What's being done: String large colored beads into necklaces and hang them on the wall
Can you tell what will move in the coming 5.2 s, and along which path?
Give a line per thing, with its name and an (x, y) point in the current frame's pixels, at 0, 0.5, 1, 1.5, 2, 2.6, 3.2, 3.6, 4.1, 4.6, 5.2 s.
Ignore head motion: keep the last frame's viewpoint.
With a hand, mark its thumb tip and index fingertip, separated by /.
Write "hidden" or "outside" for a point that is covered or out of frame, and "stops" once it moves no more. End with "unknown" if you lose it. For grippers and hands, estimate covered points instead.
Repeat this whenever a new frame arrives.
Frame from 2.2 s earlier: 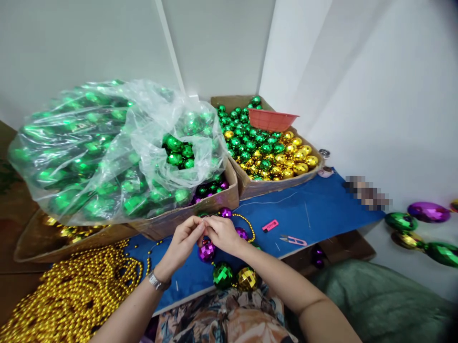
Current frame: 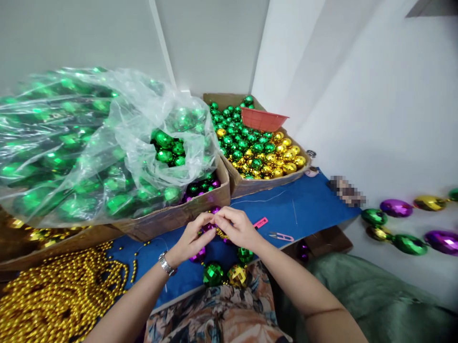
large purple, green and gold bead necklace: (220, 252) (230, 246) (232, 242) (227, 242) (225, 244) (224, 241) (225, 240) (226, 245) (223, 244) (223, 244) (220, 240)
pink thread snips: (282, 236) (282, 236) (282, 235) (247, 223) (224, 227) (270, 235) (275, 235) stops
pink lighter: (260, 223) (260, 223) (260, 223) (260, 223) (260, 223) (260, 223) (256, 221) (232, 217) (227, 217) (226, 218) (254, 226)
left hand: (215, 233)/(218, 218) (218, 238)/(229, 230) (220, 233)/(223, 218) (218, 236)/(222, 212) (219, 236)/(224, 213) (215, 232)/(215, 207) (218, 234)/(216, 207) (219, 235)/(219, 208) (219, 235)/(220, 208) (219, 234)/(220, 208) (214, 224)/(207, 190)
right hand: (215, 219)/(213, 227) (236, 197)/(229, 203) (286, 240)/(283, 238) (247, 221)/(242, 224) (227, 223)/(226, 231) (270, 234)/(270, 234) (258, 223)/(256, 222) (230, 225)/(225, 220) (219, 220)/(225, 221) (217, 222)/(224, 220) (264, 228)/(264, 222)

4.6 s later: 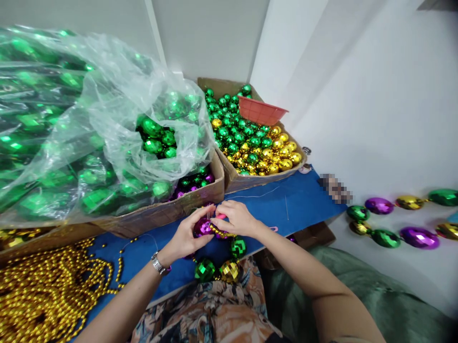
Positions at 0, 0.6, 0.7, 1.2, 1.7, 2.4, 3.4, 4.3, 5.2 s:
large purple, green and gold bead necklace: (216, 245) (218, 249) (223, 258) (179, 340) hidden hidden hidden hidden hidden
pink lighter: (220, 216) (248, 223) (251, 224) (265, 227) stops
left hand: (213, 234)/(214, 206) (208, 226)/(201, 188) (209, 224)/(200, 183) (154, 218)/(132, 177) (185, 237)/(162, 190) (208, 255)/(204, 224) (231, 277)/(231, 259) (242, 306)/(241, 271) outside
right hand: (210, 220)/(218, 218) (257, 225)/(257, 218) (246, 227)/(244, 213) (265, 186)/(255, 194) unknown

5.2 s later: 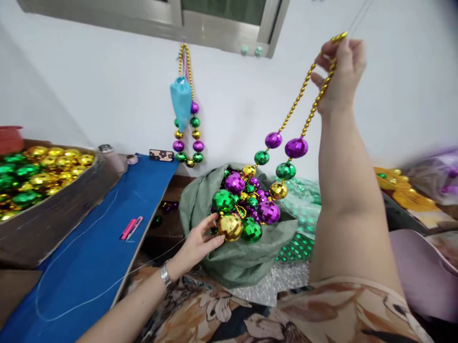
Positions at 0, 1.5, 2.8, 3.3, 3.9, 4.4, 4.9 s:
large purple, green and gold bead necklace: (270, 171) (196, 207) hidden hidden hidden hidden hidden
long white thread: (50, 276) (25, 323) outside outside outside outside outside
left hand: (220, 237)/(217, 216) (68, 302)/(90, 302) outside outside outside outside outside
right hand: (339, 41)/(335, 50) (65, 245)/(83, 250) outside outside outside unknown

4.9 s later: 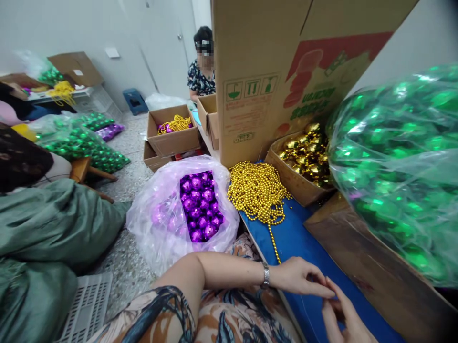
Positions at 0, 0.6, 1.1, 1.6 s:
long white thread: (369, 327) outside outside outside
left hand: (334, 299)/(329, 292) (330, 285)/(318, 286) (337, 286)/(329, 289) (341, 289)/(331, 293)
right hand: (324, 301)/(327, 283) (341, 292)/(336, 284) (341, 294)/(332, 284) (352, 296)/(342, 294)

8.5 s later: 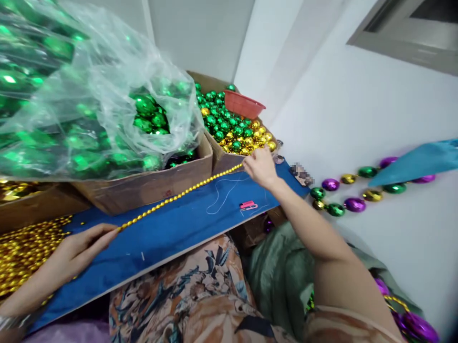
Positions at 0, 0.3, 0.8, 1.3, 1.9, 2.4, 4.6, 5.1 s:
long white thread: (220, 195) (220, 195) (220, 195) (220, 195) (220, 195) (220, 195) (164, 208) (163, 209)
strand of small gold beads: (182, 194) (193, 234) (197, 236) (197, 236) (198, 234) (200, 232) (225, 185) (225, 185)
left hand: (118, 235)/(121, 231) (147, 260)/(147, 259) (153, 258)/(152, 257) (131, 262)/(131, 260) (138, 257)/(137, 255) (138, 258)/(137, 260) unknown
right hand: (242, 162)/(246, 162) (240, 206)/(242, 206) (244, 211)/(244, 210) (244, 212)/(245, 211) (244, 212)/(246, 211) (243, 211)/(245, 211) (248, 189)/(248, 186) (246, 209)/(245, 200)

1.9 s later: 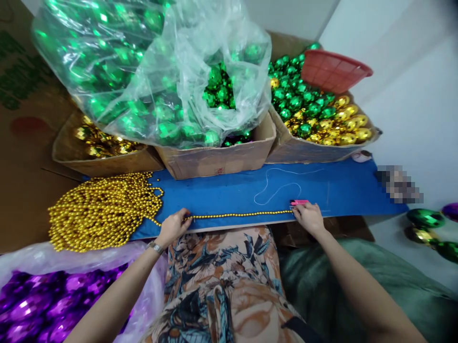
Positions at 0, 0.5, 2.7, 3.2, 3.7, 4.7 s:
pink thread snips: (304, 207) (304, 207) (304, 207) (303, 206) (298, 208) (195, 196)
long white thread: (276, 189) (276, 189) (215, 183) (217, 184) (219, 186) (217, 184)
strand of small gold beads: (240, 215) (243, 214) (278, 174) stops
right hand: (294, 209)/(296, 208) (294, 208)/(296, 208) (308, 185)/(308, 181) (299, 207)/(299, 197) (299, 209)/(293, 203) (195, 200)/(197, 195)

